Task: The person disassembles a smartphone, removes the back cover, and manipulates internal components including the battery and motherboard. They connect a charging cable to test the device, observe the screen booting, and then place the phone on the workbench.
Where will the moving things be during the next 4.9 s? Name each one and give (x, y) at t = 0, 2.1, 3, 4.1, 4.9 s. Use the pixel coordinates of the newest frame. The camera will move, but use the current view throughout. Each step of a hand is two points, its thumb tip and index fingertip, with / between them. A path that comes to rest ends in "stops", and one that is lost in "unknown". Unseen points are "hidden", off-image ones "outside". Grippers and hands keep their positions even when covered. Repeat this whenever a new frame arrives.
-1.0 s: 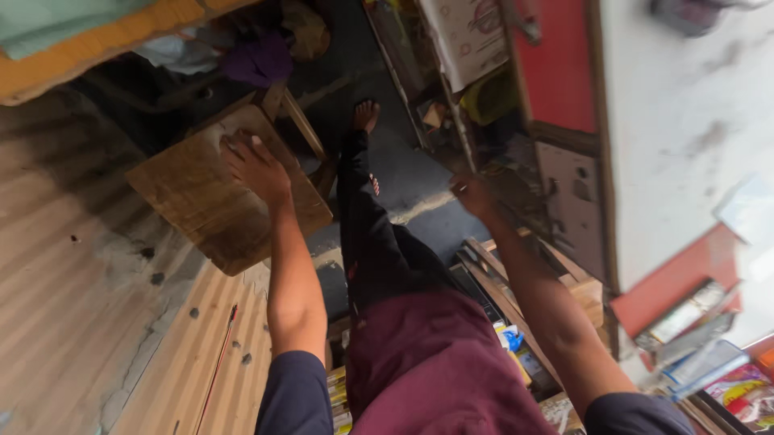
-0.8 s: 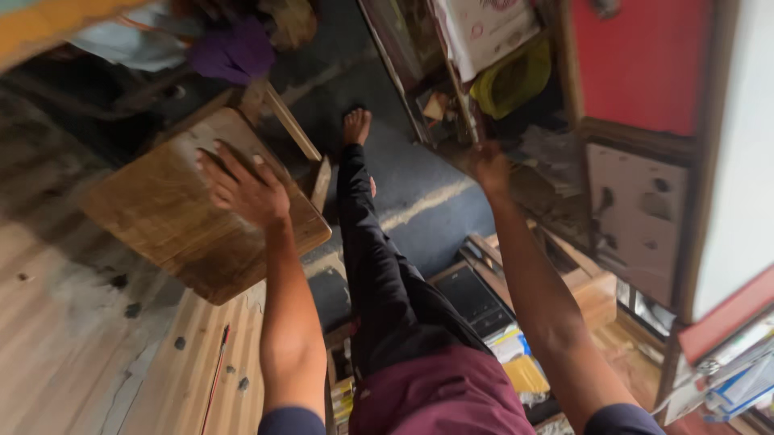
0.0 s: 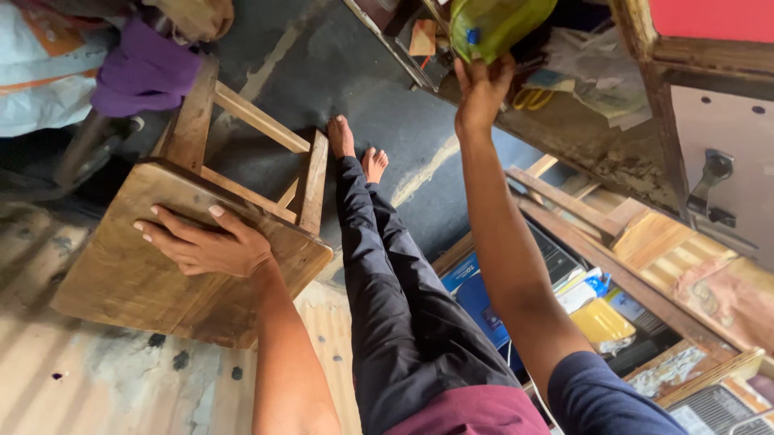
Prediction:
left hand: (209, 205)/(153, 207) (212, 216)/(149, 217) (259, 195)/(197, 200) (446, 247)/(419, 235) outside
right hand: (480, 53)/(501, 40) (452, 71)/(453, 64) outside outside outside

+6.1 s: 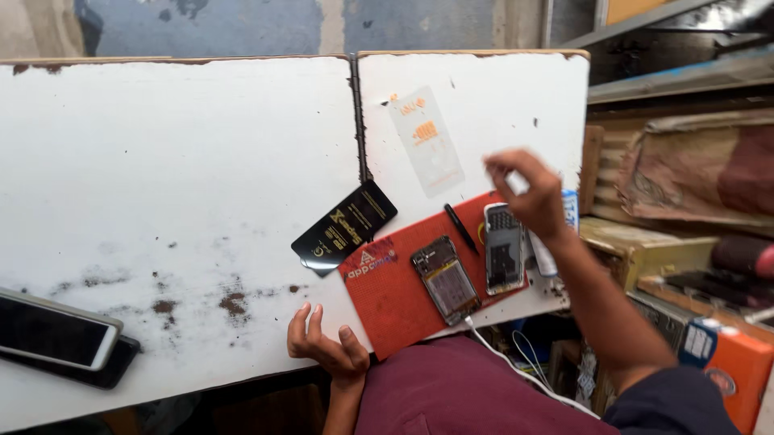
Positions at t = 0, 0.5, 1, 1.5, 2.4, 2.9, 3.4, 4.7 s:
opened smartphone with exposed battery: (445, 280) (454, 299) (486, 317) (693, 430) (458, 318) (447, 308) (454, 313) (454, 313)
white charging cable: (518, 370) (518, 370) outside outside outside outside stops
left hand: (344, 327)/(319, 309) (359, 337)/(346, 309) (359, 346)/(342, 319) (351, 351)/(340, 316) (352, 342)/(341, 316) (352, 336)/(343, 314) (393, 339)/(387, 328) outside
right hand: (492, 170)/(491, 161) (450, 316)/(477, 283) (495, 334)/(515, 293) outside/(717, 373) (461, 342)/(491, 311) (438, 331)/(469, 306) (512, 357)/(526, 340) outside

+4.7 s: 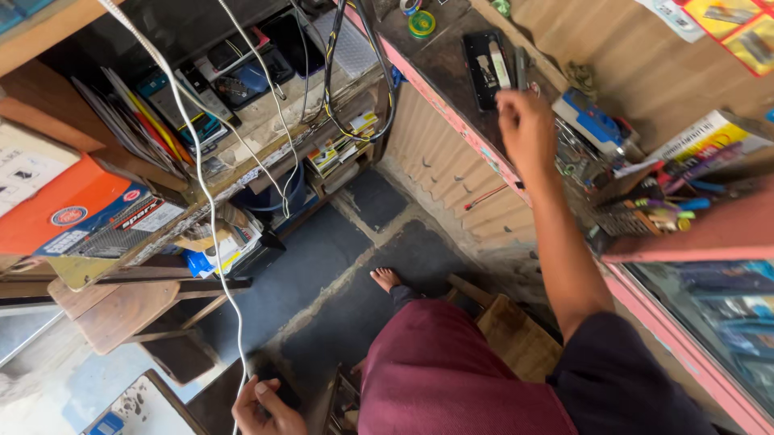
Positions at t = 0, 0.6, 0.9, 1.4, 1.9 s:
black phone-shaped panel with pale strip: (487, 70) (487, 70) (487, 70) (501, 106) (379, 207)
small phone circuit board piece: (486, 71) (477, 76) (496, 86) (521, 125) (458, 142)
left hand: (261, 384)/(255, 381) (343, 290)/(334, 278) (460, 147)/(445, 142) (462, 149)/(458, 133) (368, 228)/(359, 202)
right hand: (501, 111)/(500, 102) (479, 81)/(485, 81) (503, 87)/(505, 80) (529, 120)/(525, 115) (467, 134)/(462, 125)

